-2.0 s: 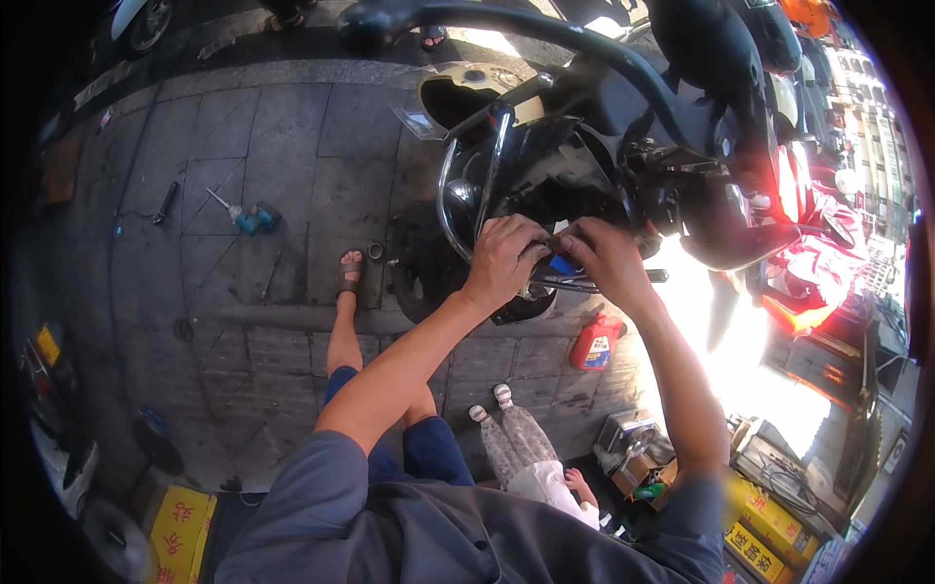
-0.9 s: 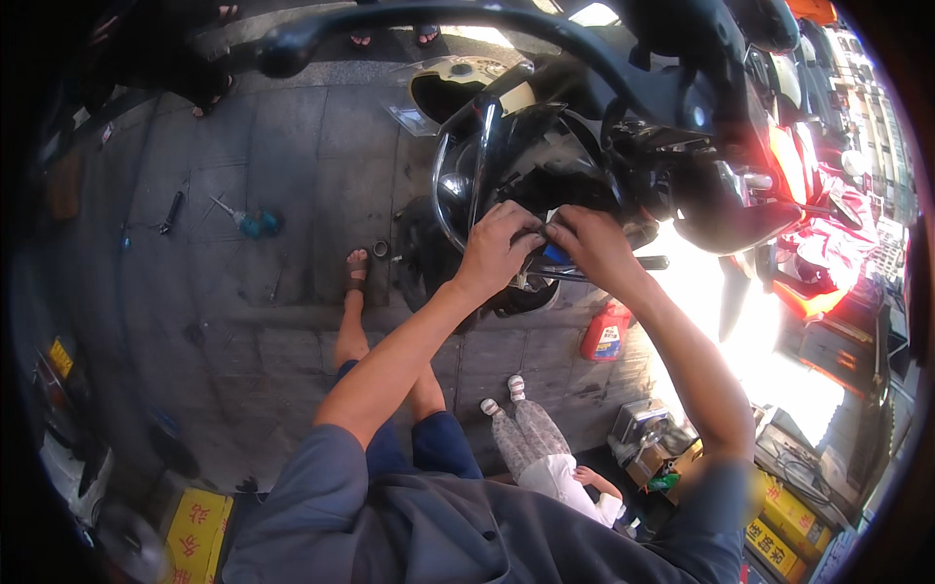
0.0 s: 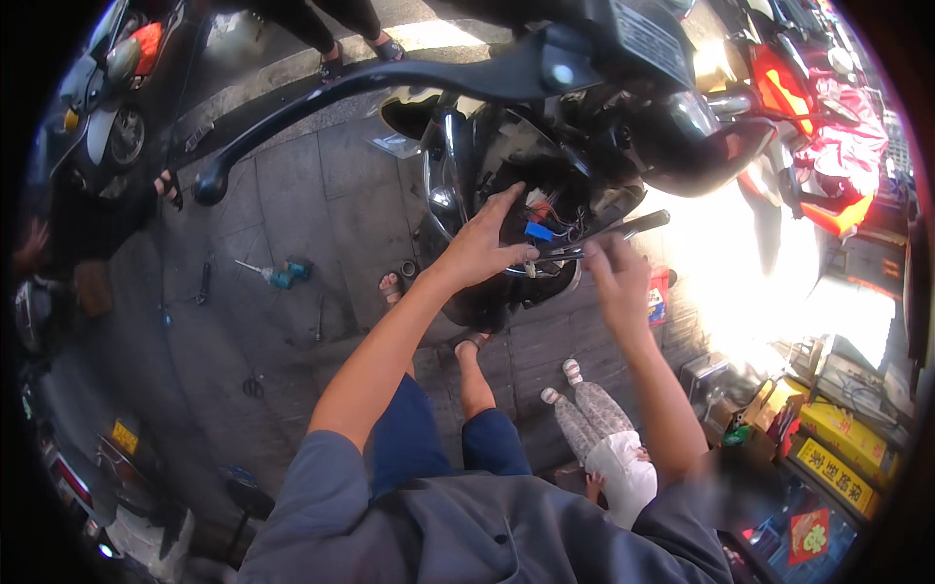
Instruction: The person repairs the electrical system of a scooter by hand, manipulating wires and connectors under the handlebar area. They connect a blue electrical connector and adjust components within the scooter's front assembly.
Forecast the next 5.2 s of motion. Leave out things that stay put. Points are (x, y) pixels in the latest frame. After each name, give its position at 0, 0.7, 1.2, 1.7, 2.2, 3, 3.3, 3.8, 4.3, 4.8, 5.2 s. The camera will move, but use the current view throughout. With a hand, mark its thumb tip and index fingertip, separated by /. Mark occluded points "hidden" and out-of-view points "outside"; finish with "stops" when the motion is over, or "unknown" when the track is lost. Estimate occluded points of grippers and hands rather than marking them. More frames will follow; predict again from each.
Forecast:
blue electrical connector: (539, 231) hidden hidden hidden hidden (517, 199) (518, 216) (505, 212) (519, 204) (510, 201) hidden
orange electrical connector: (541, 212) (518, 204) (524, 211) hidden hidden (524, 209) hidden hidden hidden hidden hidden
left hand: (531, 241)/(519, 187) (533, 187)/(528, 183) (543, 199)/(527, 203) (539, 192)/(528, 198) (532, 187)/(523, 187) (517, 211)/(527, 192) (513, 201)/(518, 198) (489, 192)/(475, 194) (510, 189)/(504, 203) (491, 183)/(485, 201) (511, 175)/(505, 194)
right hand: (573, 251)/(574, 244) (482, 223)/(512, 220) (487, 234)/(509, 228) (523, 229)/(529, 224) (522, 234)/(524, 226) (544, 230)/(545, 229) (542, 219)/(531, 226) (526, 220)/(515, 228) (538, 216)/(530, 219) (526, 215)/(516, 214) (523, 210)/(523, 209)

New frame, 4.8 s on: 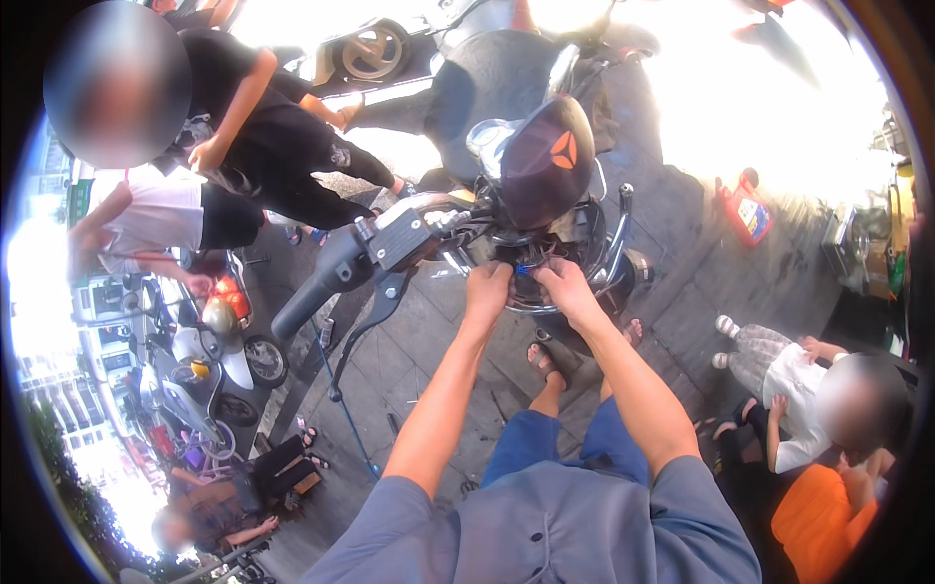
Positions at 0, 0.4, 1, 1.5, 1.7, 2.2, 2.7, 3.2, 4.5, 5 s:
left hand: (506, 266)/(512, 279) (507, 256)/(512, 271) (518, 315)/(503, 293) (402, 336)/(435, 327) (281, 324)/(309, 313) (349, 183)/(360, 177) (342, 140)/(353, 136) (365, 78)/(379, 74) (589, 80)/(654, 95) (581, 77)/(646, 92)
right hand: (537, 272)/(532, 275) (528, 273)/(534, 268) (526, 264)/(541, 254) (456, 321)/(456, 304) (520, 294)/(522, 300) (479, 297)/(474, 302) (512, 205)/(506, 204) (532, 246)/(525, 232) (356, 314)/(381, 361) (349, 320)/(381, 373)

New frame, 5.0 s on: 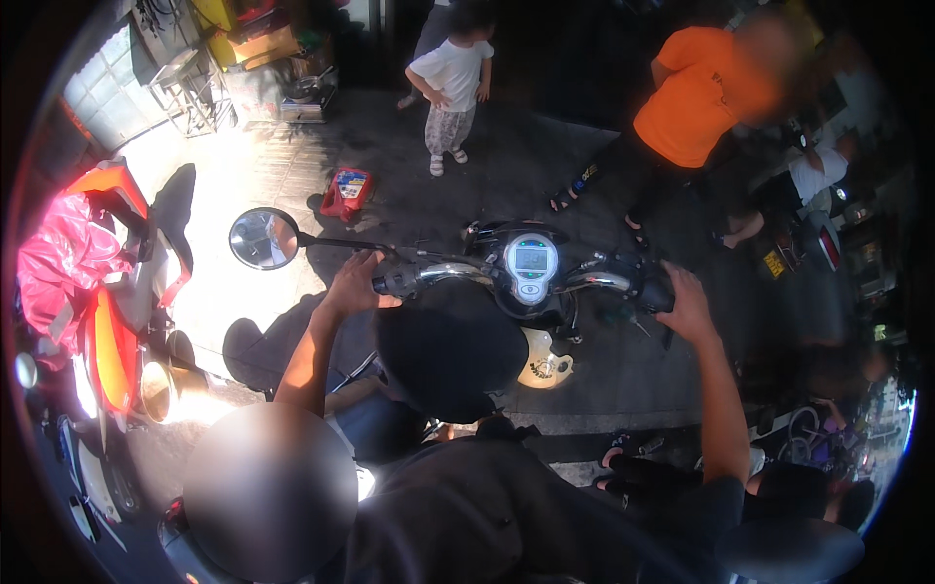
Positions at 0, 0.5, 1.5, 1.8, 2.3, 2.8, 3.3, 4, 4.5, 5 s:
round rear-view mirror with black stem: hidden hidden hidden hidden hidden hidden (308, 450) (463, 357) (757, 211) (766, 215)
left hand: (397, 304)/(380, 253) (395, 303)/(378, 253) (392, 302)/(384, 254) (388, 301)/(378, 258) (394, 303)/(381, 256) (354, 344)/(332, 308) (404, 550)/(398, 547) (488, 446)/(494, 437) (648, 261)/(639, 255) (658, 254)/(649, 244)
right hand: (660, 315)/(666, 260) (661, 314)/(665, 260) (660, 314)/(661, 282) (659, 309)/(667, 284) (662, 308)/(668, 286) (666, 303)/(670, 265) (364, 451)/(361, 433) (477, 437)/(470, 424) (688, 231)/(676, 229) (695, 231)/(681, 225)

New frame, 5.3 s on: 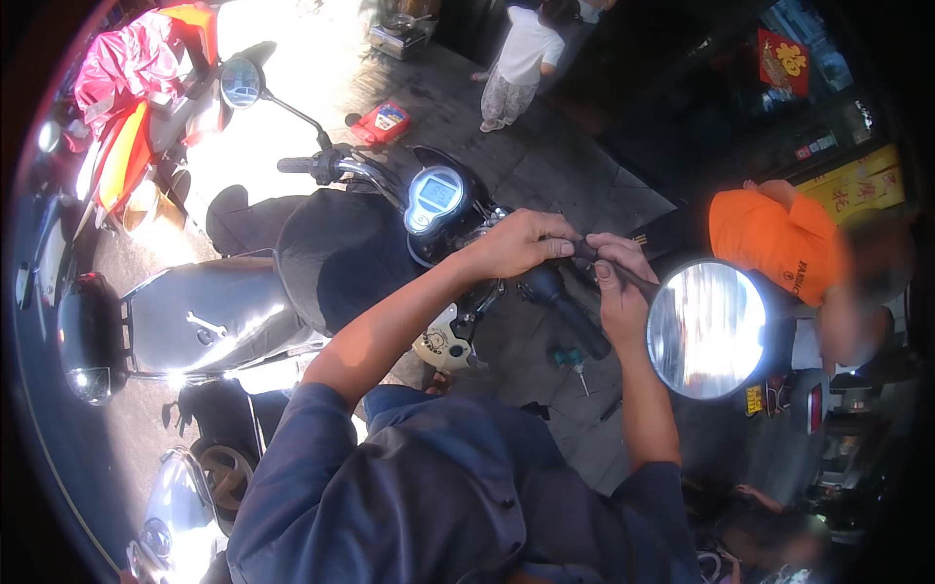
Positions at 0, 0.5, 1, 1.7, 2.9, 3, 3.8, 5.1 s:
round rear-view mirror with black stem: (701, 326) (622, 104) (708, 191) (634, 116) (625, 247) (622, 253) (616, 250) (599, 99)
left hand: (573, 250)/(576, 241) (580, 258)/(565, 248) (569, 255)/(563, 242) (582, 258)/(568, 243) (561, 241)/(561, 239) (561, 242)/(562, 241) (556, 248)/(556, 239) (574, 253)/(571, 250)
right hand: (596, 261)/(602, 250) (582, 183)/(580, 188) (616, 212)/(605, 209) (592, 187)/(590, 194) (560, 232)/(567, 219) (559, 234)/(571, 222) (557, 231)/(566, 221) (576, 168)/(574, 180)

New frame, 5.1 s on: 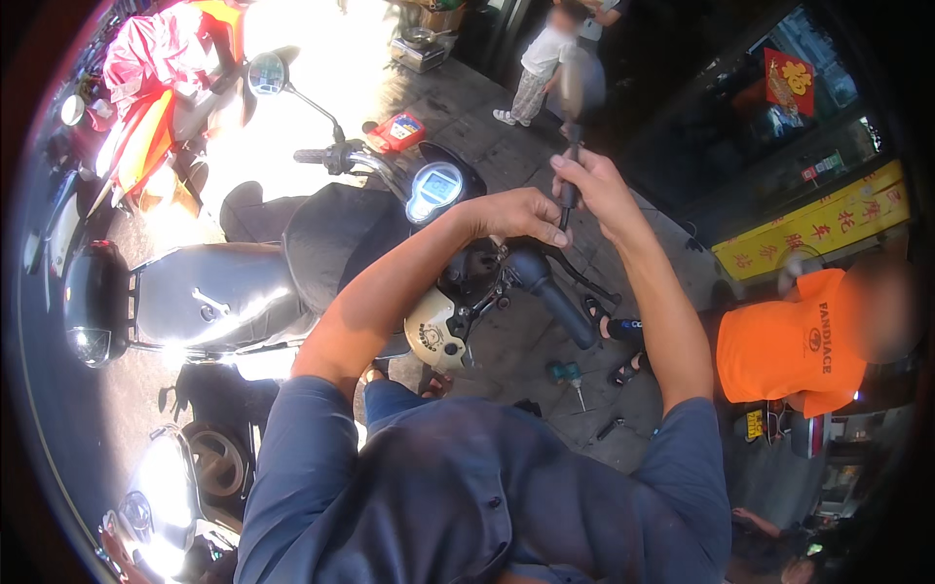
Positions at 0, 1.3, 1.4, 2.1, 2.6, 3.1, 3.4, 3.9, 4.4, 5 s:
round rear-view mirror with black stem: (574, 91) (514, 88) (599, 103) (692, 215) (696, 268) (684, 264) (693, 269) stops
silver open-end wrench: (210, 302) (210, 302) (210, 302) (210, 302) (210, 302) (210, 302) (193, 297) (266, 289) (455, 273) (582, 245)
left hand: (563, 246)/(562, 246) (559, 243)/(564, 237) (561, 249)/(567, 243) (555, 248)/(560, 245) (537, 266)/(542, 246) (551, 266)/(551, 248) (238, 274)/(230, 273) (208, 281)/(202, 282) (423, 335)/(426, 322) (540, 227)/(546, 225)
right hand: (565, 164)/(565, 177) (541, 172)/(547, 179) (584, 165)/(576, 175) (628, 222)/(613, 221) (596, 248)/(595, 240) (626, 250)/(624, 240) (593, 299)/(592, 297) (407, 297)/(412, 290) (457, 273)/(431, 280) (584, 249)/(583, 269)

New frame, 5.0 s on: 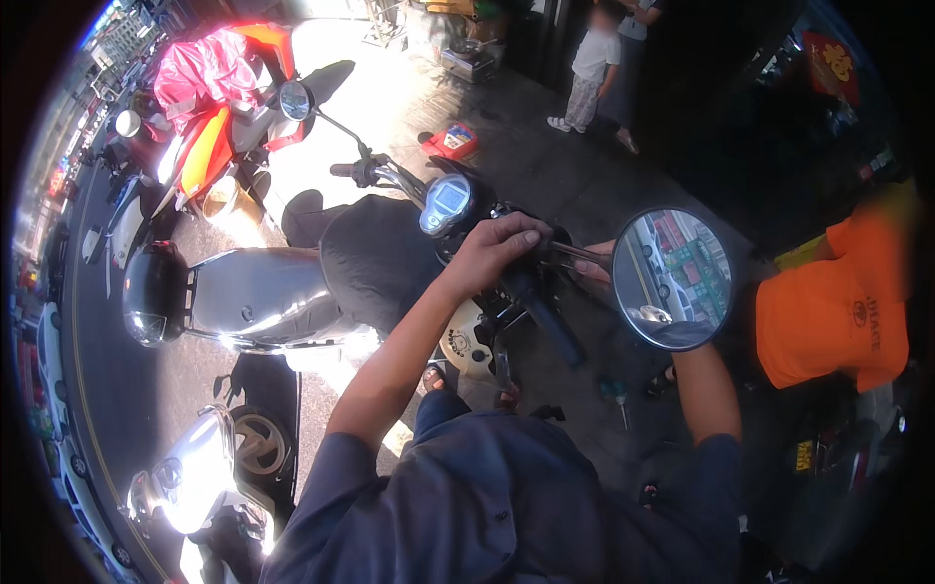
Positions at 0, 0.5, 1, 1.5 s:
round rear-view mirror with black stem: (669, 279) (669, 279) (672, 285) (686, 265)
silver open-end wrench: (579, 253) (556, 283) hidden hidden
left hand: (535, 233)/(545, 232) (543, 240)/(555, 236) (692, 247)/(674, 214) (699, 225)/(667, 200)
right hand: (586, 257)/(590, 278) (581, 297)/(575, 307) (581, 239)/(590, 254) (565, 232)/(578, 244)

